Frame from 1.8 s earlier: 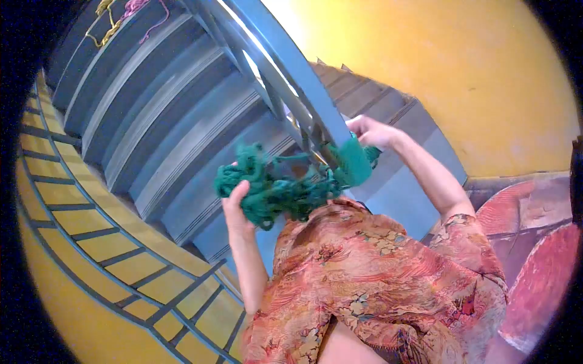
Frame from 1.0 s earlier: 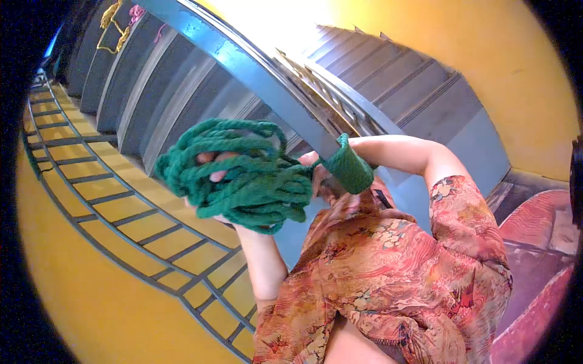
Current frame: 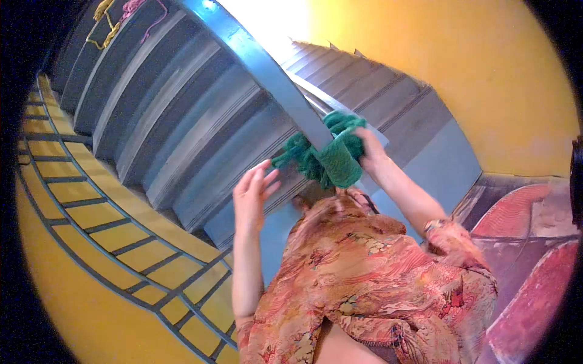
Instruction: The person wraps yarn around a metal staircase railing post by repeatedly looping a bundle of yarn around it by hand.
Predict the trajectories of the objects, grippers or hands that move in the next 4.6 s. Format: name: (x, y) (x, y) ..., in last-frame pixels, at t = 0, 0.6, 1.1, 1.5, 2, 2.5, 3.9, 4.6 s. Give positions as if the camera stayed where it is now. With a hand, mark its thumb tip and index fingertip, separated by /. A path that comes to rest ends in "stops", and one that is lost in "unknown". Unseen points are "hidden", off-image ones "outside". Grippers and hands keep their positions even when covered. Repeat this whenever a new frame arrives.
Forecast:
green yarn bundle: (323, 146) (161, 143) (273, 160) (289, 162) (333, 132) (161, 108) (286, 163) (282, 176)
left hand: (260, 167)/(266, 159) (209, 140)/(106, 132) (256, 141)/(260, 140) (258, 130)/(275, 122) (254, 159)/(243, 142) (158, 120)/(149, 98) (276, 153)/(266, 148) (289, 174)/(255, 169)
right hand: (350, 127)/(344, 124) (219, 135)/(145, 124) (317, 117)/(317, 122) (294, 133)/(289, 143) (338, 121)/(332, 116) (108, 168)/(85, 122) (294, 145)/(289, 151) (302, 153)/(299, 158)

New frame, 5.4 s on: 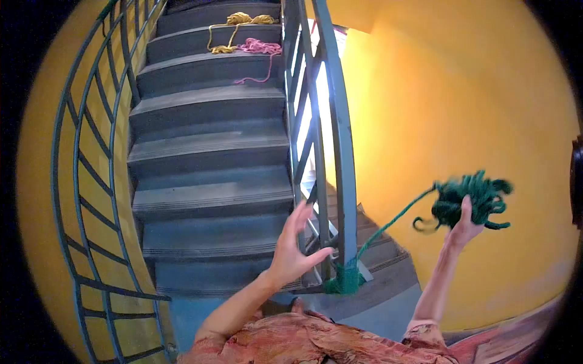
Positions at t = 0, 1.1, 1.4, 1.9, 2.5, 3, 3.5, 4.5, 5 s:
green yarn bundle: (468, 200) (323, 261) (314, 262) (315, 270) (321, 270) (407, 207) (266, 228) (304, 288) (355, 267)
left hand: (329, 249)/(302, 199) (327, 257)/(328, 249) (326, 268)/(327, 257) (312, 265)/(308, 252) (312, 260)/(312, 251) (286, 262)/(272, 227) (284, 236)/(270, 217) (312, 275)/(315, 274) (269, 273)/(265, 258)
right hand: (468, 195)/(476, 188) (331, 246)/(324, 251) (327, 248)/(320, 252) (328, 252)/(321, 256) (331, 255)/(327, 255) (418, 200)/(421, 193) (334, 247)/(326, 234) (322, 282)/(321, 270) (380, 256)/(379, 250)

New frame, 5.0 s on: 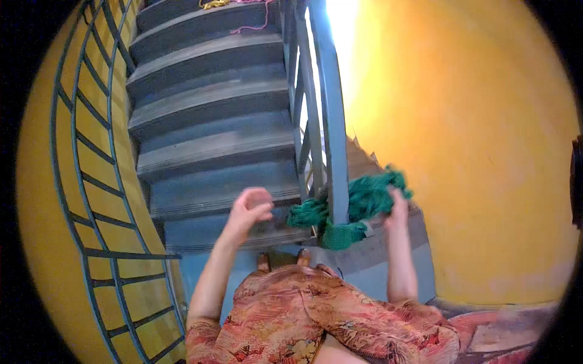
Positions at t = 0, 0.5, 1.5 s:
green yarn bundle: (364, 197) (172, 109) (305, 217)
left hand: (269, 203)/(265, 188) (205, 99)/(177, 79) (318, 215)/(322, 212)
right hand: (391, 185)/(390, 179) (174, 197)/(171, 56) (315, 205)/(308, 205)

